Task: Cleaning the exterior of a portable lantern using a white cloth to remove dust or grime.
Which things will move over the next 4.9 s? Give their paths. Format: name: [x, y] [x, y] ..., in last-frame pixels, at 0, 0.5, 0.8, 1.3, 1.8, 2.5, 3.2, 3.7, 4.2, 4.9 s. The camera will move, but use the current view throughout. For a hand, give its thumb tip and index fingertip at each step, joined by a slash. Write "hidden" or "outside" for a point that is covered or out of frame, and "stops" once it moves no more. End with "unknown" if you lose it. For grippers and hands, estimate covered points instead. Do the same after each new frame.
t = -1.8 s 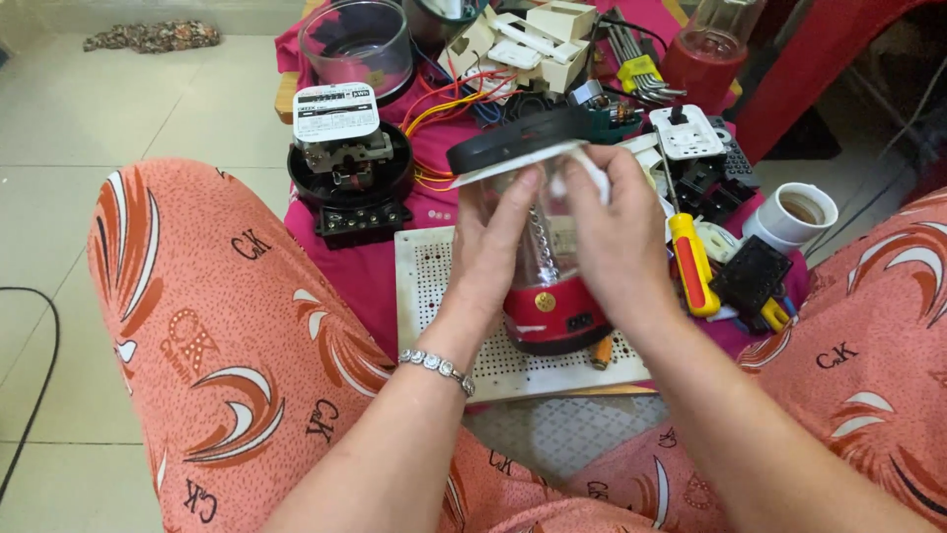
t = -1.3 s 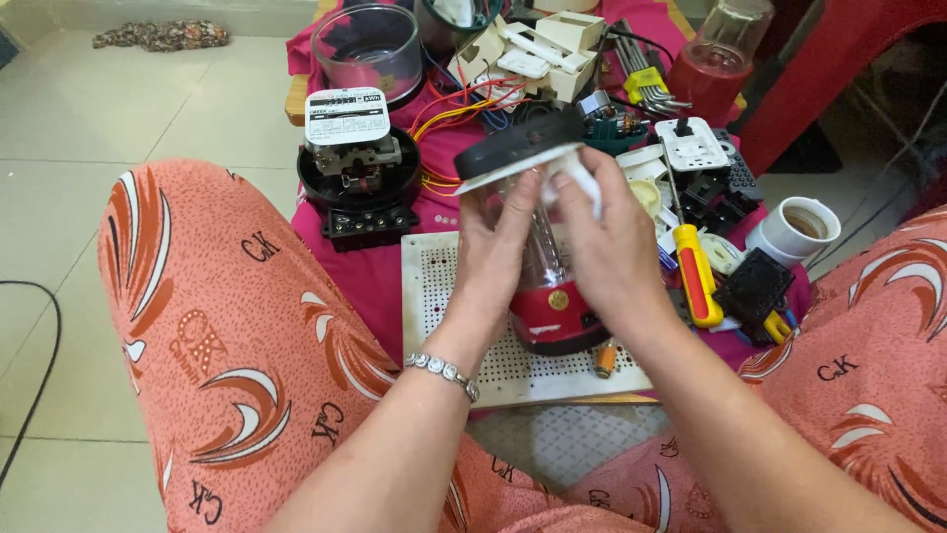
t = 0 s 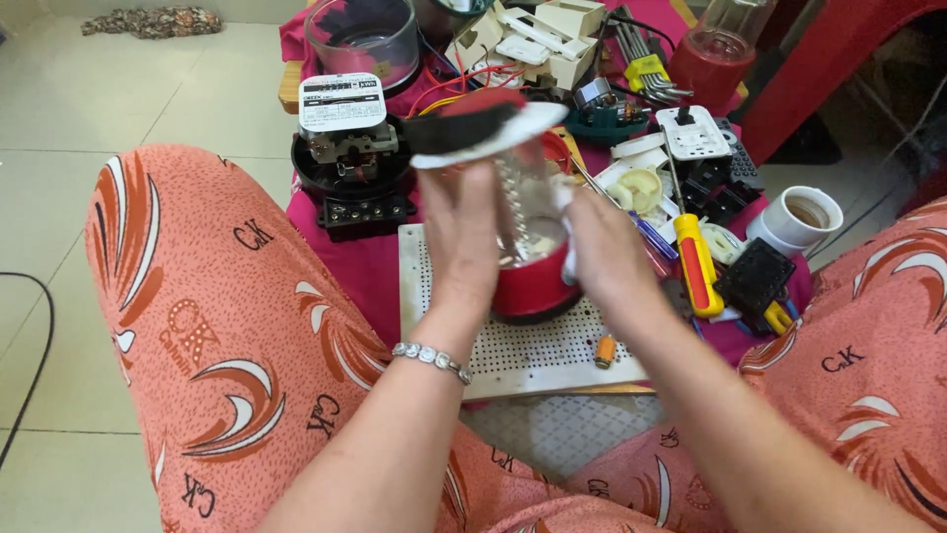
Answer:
red portable lantern with clear body: [512, 207] [534, 219] [511, 210] [451, 175] [529, 215] [482, 201] [480, 187] [448, 177] [461, 176] [499, 191]
white cloth: [565, 222] [565, 170] [563, 204] [482, 178] [555, 142] [551, 207] [553, 208] [546, 202] [562, 209] [588, 184]
left hand: [502, 154]/[459, 133] [524, 167]/[478, 149] [497, 139]/[449, 122] [450, 134]/[400, 140] [512, 137]/[480, 142] [433, 132]/[448, 149] [438, 140]/[441, 122] [387, 144]/[404, 124] [412, 121]/[413, 115] [437, 121]/[462, 126]
right hand: [565, 199]/[546, 194] [574, 143]/[554, 135] [556, 201]/[533, 197] [491, 220]/[483, 159] [524, 133]/[529, 156] [555, 212]/[542, 204] [555, 227]/[547, 205] [554, 204]/[543, 205] [577, 208]/[558, 236] [582, 197]/[588, 202]

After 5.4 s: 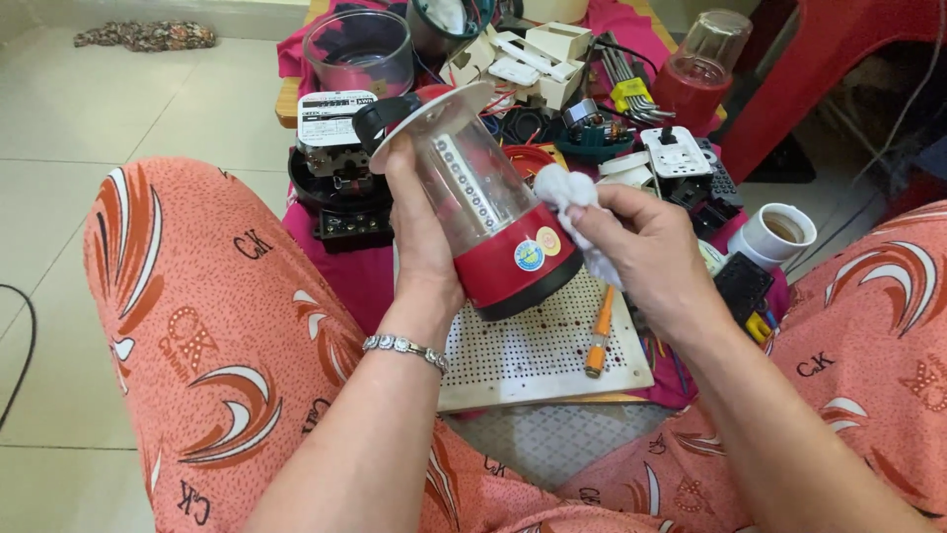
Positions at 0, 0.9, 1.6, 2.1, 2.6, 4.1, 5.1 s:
red portable lantern with clear body: [476, 203] [499, 211] [478, 205] [490, 214] [503, 185] [489, 188] [491, 185]
white cloth: [571, 201] [581, 212] [587, 220] [574, 234] [584, 226] [566, 244] [569, 245]
left hand: [404, 132]/[448, 150] [444, 117]/[490, 145] [392, 151]/[468, 151] [433, 148]/[457, 185] [541, 184]/[457, 180] [528, 203]/[440, 177] [534, 199]/[444, 170]
right hand: [573, 214]/[568, 204] [570, 194]/[574, 199] [593, 225]/[576, 214] [572, 244]/[570, 241] [570, 229]/[574, 219] [568, 228]/[558, 240] [569, 226]/[565, 244]

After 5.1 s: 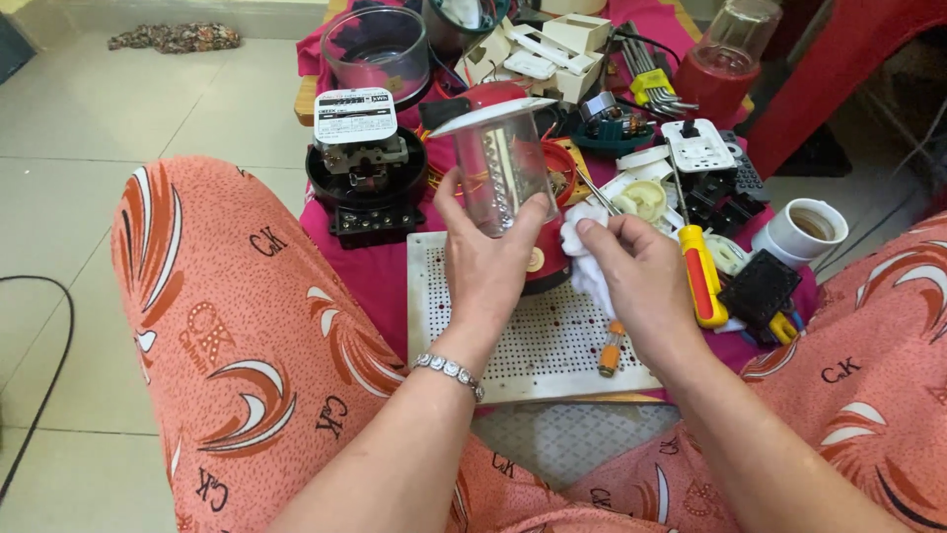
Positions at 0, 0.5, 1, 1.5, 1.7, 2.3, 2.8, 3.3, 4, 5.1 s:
red portable lantern with clear body: [505, 185] [509, 185] [500, 186] [512, 187] [500, 185] [481, 179] [515, 199] [521, 192] [481, 188] [494, 186]
white cloth: [584, 244] [581, 237] [574, 229] [582, 230] [575, 232] [570, 222] [576, 219] [576, 218] [563, 228] [571, 206]
left hand: [548, 199]/[458, 170] [552, 200]/[461, 169] [539, 198]/[453, 174] [554, 206]/[465, 175] [544, 200]/[456, 174] [509, 180]/[447, 181] [532, 192]/[480, 199] [530, 190]/[475, 186] [516, 170]/[445, 178] [511, 170]/[455, 172]
right hand: [585, 225]/[580, 244] [583, 229]/[583, 237] [564, 247]/[574, 227] [574, 236]/[579, 230] [568, 242]/[573, 234] [571, 227]/[564, 230] [585, 221]/[579, 219] [582, 231]/[578, 213] [560, 237]/[560, 221] [580, 222]/[571, 200]

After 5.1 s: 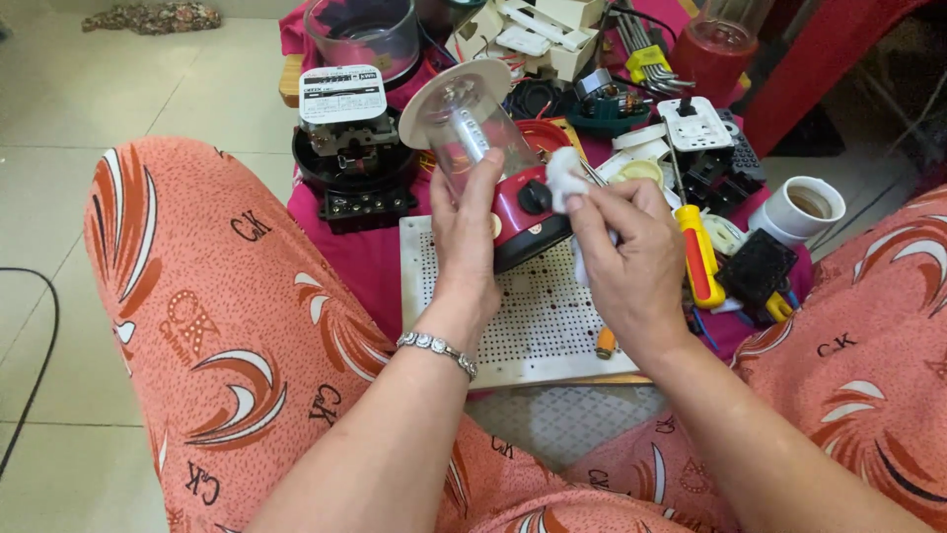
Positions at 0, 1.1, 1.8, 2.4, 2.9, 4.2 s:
red portable lantern with clear body: [488, 163] [490, 162] [473, 163] [493, 162] [497, 154] [513, 171]
white cloth: [568, 184] [597, 178] [565, 179] [599, 203] [582, 247] [607, 188]
left hand: [506, 145]/[448, 149] [477, 132]/[513, 156] [479, 158]/[462, 146] [484, 143]/[481, 151] [469, 133]/[499, 142] [540, 153]/[484, 163]
right hand: [578, 200]/[569, 177] [616, 188]/[606, 160] [574, 196]/[569, 179] [616, 181]/[590, 181] [594, 193]/[532, 230] [597, 188]/[598, 198]

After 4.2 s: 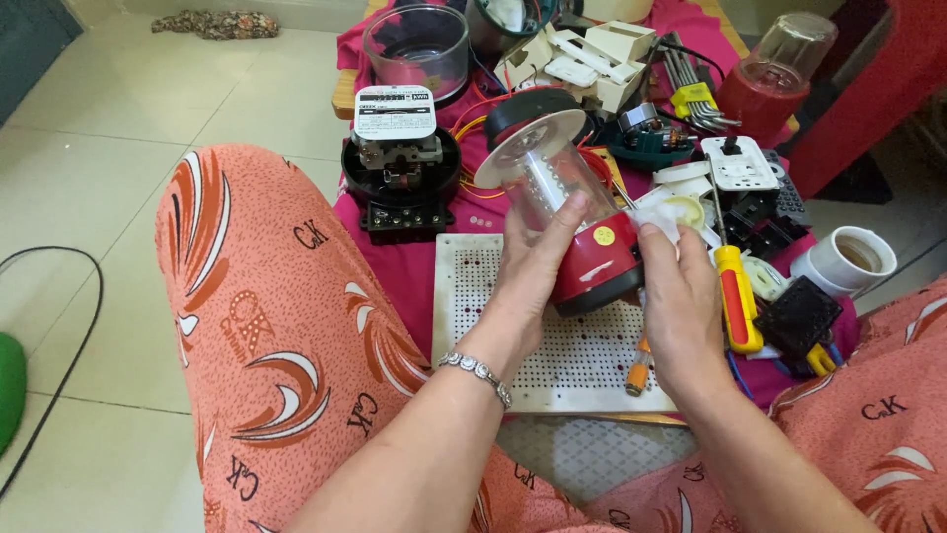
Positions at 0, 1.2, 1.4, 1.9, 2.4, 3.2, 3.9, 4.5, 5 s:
red portable lantern with clear body: [564, 200] [552, 181] [527, 179] [518, 176] [509, 176] [525, 179] [534, 178] [540, 180] [529, 180]
white cloth: [654, 224] [627, 293] [612, 269] [634, 234] [611, 245] [657, 223] [634, 256] [629, 267] [645, 232]
left hand: [598, 187]/[531, 189] [563, 171]/[517, 174] [526, 158]/[497, 172] [532, 150]/[481, 173] [513, 152]/[477, 171] [520, 157]/[496, 174] [538, 153]/[498, 162] [541, 160]/[503, 165] [509, 178]/[520, 168]
right hand: [645, 224]/[643, 232] [632, 249]/[625, 256] [623, 254]/[596, 250] [628, 236]/[620, 240] [609, 249]/[611, 252] [652, 221]/[647, 214] [631, 245]/[617, 244] [626, 255]/[602, 259] [647, 230]/[632, 223]

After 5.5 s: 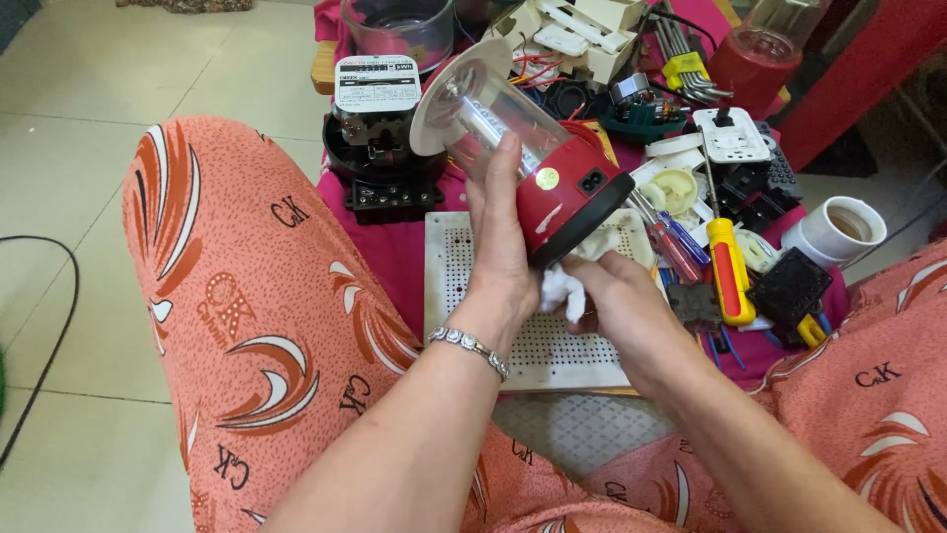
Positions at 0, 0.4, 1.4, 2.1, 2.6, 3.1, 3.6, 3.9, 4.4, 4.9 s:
red portable lantern with clear body: [519, 154] [501, 152] [530, 167] [530, 172] [515, 169] [537, 176] [553, 185] [555, 165] [595, 169] [542, 177]
white cloth: [568, 281] [590, 247] [648, 170] [621, 173] [580, 189] [654, 177] [652, 176] [629, 265] [716, 165] [652, 196]
left hand: [516, 126]/[487, 144] [488, 120]/[477, 141] [520, 131]/[514, 148] [516, 160]/[541, 148] [503, 159]/[545, 156] [522, 138]/[526, 162] [529, 147]/[532, 170] [564, 140]/[518, 146] [584, 144]/[560, 164] [549, 139]/[496, 168]
right hand: [569, 249]/[563, 272] [586, 230]/[570, 226] [646, 185]/[642, 232] [629, 204]/[614, 159] [604, 208]/[595, 145] [688, 195]/[632, 192] [693, 177]/[645, 178] [629, 219]/[598, 219] [707, 167]/[667, 171] [660, 227]/[688, 161]

